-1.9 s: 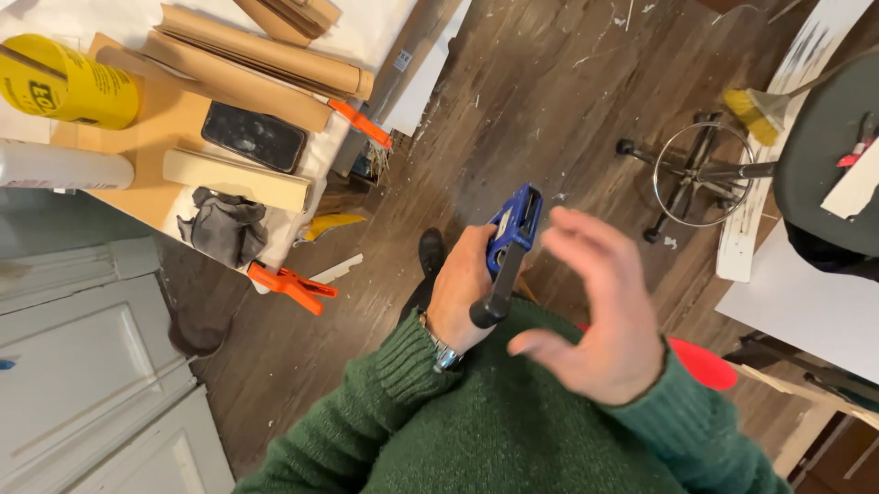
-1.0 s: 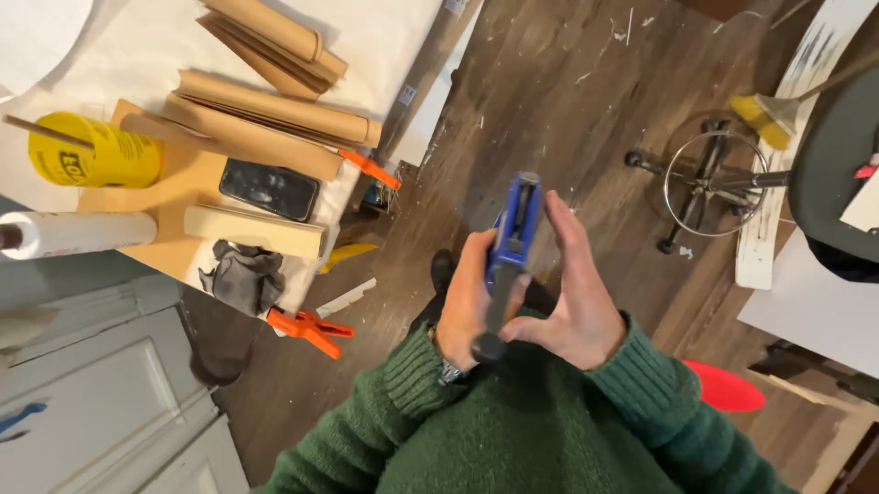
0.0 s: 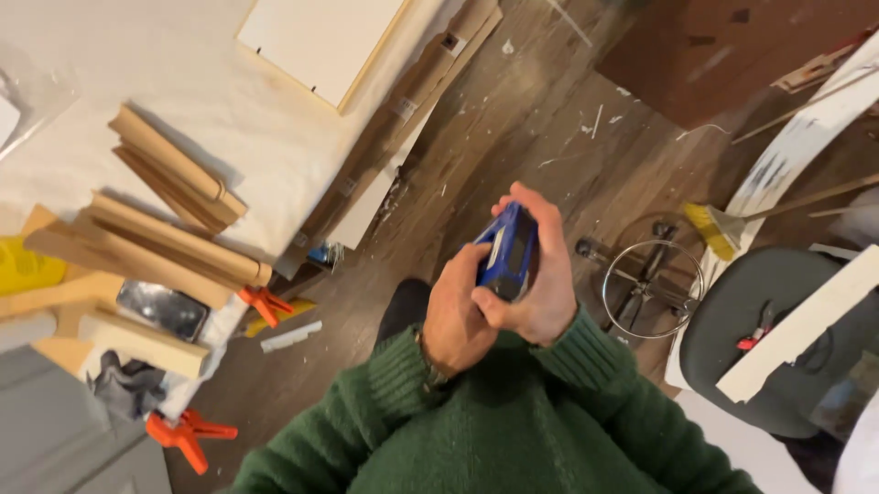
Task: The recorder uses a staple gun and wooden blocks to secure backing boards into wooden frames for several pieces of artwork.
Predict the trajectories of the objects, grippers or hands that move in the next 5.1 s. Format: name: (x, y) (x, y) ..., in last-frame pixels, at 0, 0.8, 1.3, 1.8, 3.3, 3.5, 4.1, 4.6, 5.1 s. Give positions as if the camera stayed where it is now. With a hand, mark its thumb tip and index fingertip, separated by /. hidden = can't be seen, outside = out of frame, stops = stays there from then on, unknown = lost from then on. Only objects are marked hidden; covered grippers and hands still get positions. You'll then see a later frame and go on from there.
blue staple gun: (508, 251) (421, 65) outside outside stops
left hand: (505, 303)/(493, 254) (426, 93)/(426, 87) outside outside outside outside outside stops
right hand: (473, 300)/(523, 189) (501, 73)/(503, 58) outside outside outside outside outside outside outside

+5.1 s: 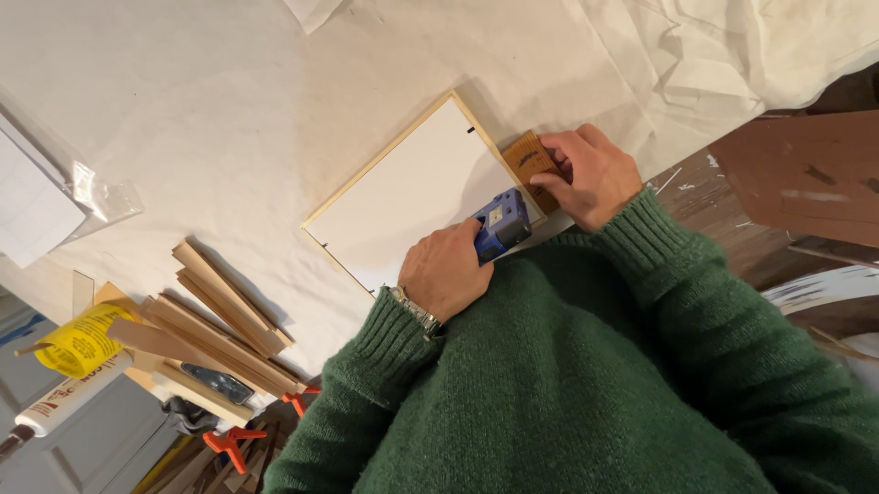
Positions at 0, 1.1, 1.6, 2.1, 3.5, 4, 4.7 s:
blue staple gun: (500, 226) (499, 227) (500, 224) (497, 224) (390, 319) (355, 364) (384, 262)
small brown wooden block: (534, 170) (531, 165) (531, 163) (528, 160) (504, 155) (292, 192) (285, 177)
left hand: (485, 259)/(477, 236) (488, 255)/(475, 242) (487, 256)/(475, 243) (486, 255)/(474, 243) (387, 358)/(382, 331) (337, 396)/(339, 357) (307, 231)/(280, 191)
right hand: (536, 181)/(545, 140) (525, 188)/(553, 136) (521, 191)/(556, 137) (521, 189)/(555, 137) (508, 198)/(504, 99) (306, 197)/(303, 157) (374, 277)/(384, 268)

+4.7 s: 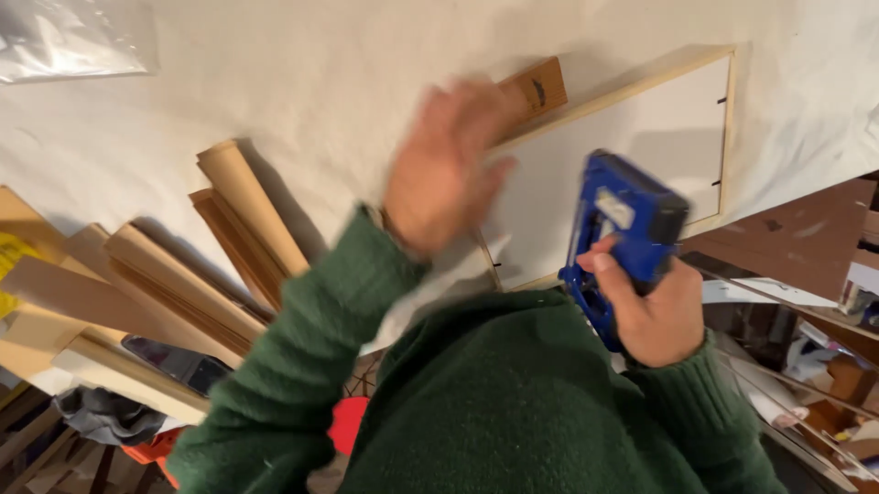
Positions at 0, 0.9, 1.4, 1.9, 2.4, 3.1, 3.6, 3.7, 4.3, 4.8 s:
blue staple gun: (618, 240) (547, 206) (549, 205) (677, 187) (684, 152) (679, 149) (808, 201) (833, 192) outside (725, 167)
small brown wooden block: (525, 93) (521, 104) (522, 105) (602, 70) (661, 48) (660, 46) (638, 44) (604, 72) (589, 286) (594, 296)
left hand: (513, 179)/(513, 113) (502, 162)/(509, 76) (498, 163)/(508, 79) (575, 134)/(574, 44) (633, 105)/(657, 12) (631, 103)/(655, 12) (602, 73)/outside (584, 91)/outside (595, 290)/(545, 291) (598, 285)/(544, 298)
right hand: (603, 257)/(602, 246) (535, 236)/(550, 225) (541, 235)/(557, 230) (665, 219)/(670, 206) (677, 187)/(687, 180) (672, 181)/(686, 186) (798, 212)/(782, 201) (826, 211)/(804, 200) outside/(859, 152) (758, 188)/(746, 150)

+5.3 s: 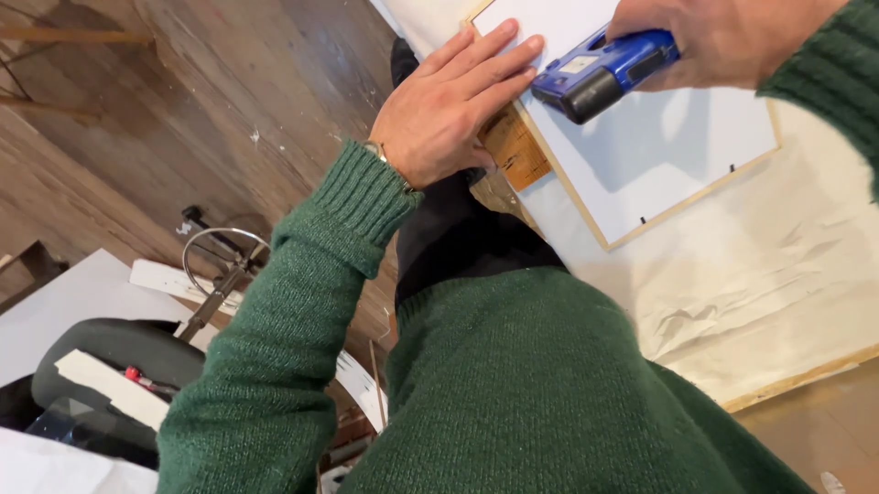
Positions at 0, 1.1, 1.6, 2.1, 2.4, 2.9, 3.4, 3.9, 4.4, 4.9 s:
blue staple gun: (607, 71) (594, 77) (653, 111) (652, 178) (655, 172) (641, 179) (639, 179) (640, 179) (743, 177) (800, 306)
small brown wooden block: (515, 145) (520, 144) (515, 159) (535, 187) (517, 196) (549, 216) (552, 214) (551, 213) (539, 214) (526, 215)
left hand: (484, 166)/(533, 64) (485, 158)/(536, 60) (490, 187)/(535, 100) (526, 238)/(554, 162) (533, 229)/(523, 179) (531, 248)/(571, 172) (529, 239)/(574, 171) (529, 236)/(572, 169) (555, 233)/(588, 200) (533, 214)/(564, 203)
right hand: (644, 89)/(630, 35) (624, 94)/(623, 53) (691, 130)/(681, 89) (691, 199)/(696, 161) (702, 198)/(703, 160) (679, 202)/(685, 162) (680, 194)/(680, 160) (676, 197)/(686, 159) (760, 221)/(777, 185) (808, 295)/(787, 309)

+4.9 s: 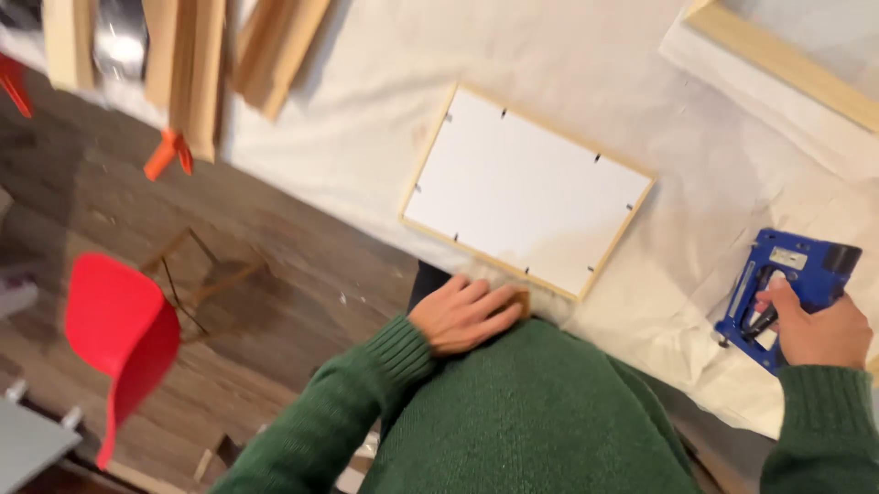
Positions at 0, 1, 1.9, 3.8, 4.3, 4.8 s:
blue staple gun: (783, 291) (765, 282) stops
small brown wooden block: (519, 302) (338, 171) stops
small wooden frame with white backing: (527, 192) (536, 97) outside outside outside hidden
small wooden frame with white backing: hidden hidden hidden outside (838, 75) (530, 217)
left hand: (492, 311)/(509, 297) outside outside outside (657, 178)/(639, 139) (480, 273)/(480, 276)
right hand: (776, 281)/(775, 297) (599, 202)/(621, 187) outside unknown

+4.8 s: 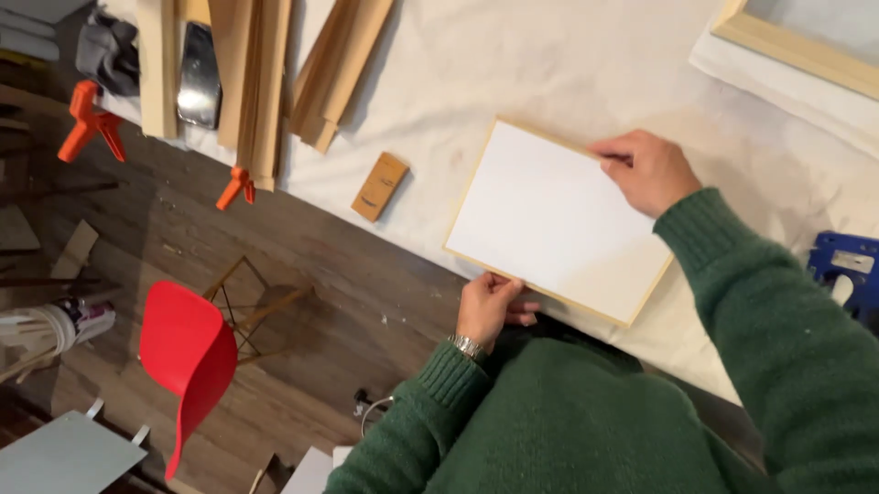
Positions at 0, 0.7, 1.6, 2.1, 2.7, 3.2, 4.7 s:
blue staple gun: (846, 272) (846, 272) (579, 181) (508, 158) (504, 158) (499, 161) (472, 234)
small brown wooden block: (380, 187) (382, 180) (487, 140) (487, 141) (484, 140) (482, 141) (454, 191)
left hand: (518, 276)/(518, 280) (395, 195)/(362, 163) (492, 158)/(469, 92) (498, 167)/(488, 105) (493, 166)/(485, 108) (491, 168)/(482, 108) (467, 235)/(453, 161)
right hand: (606, 159)/(598, 145) (869, 262)/outside (571, 209)/(595, 172) (502, 180)/(516, 148) (503, 179)/(512, 153) (500, 177)/(509, 153) (473, 252)/(475, 222)

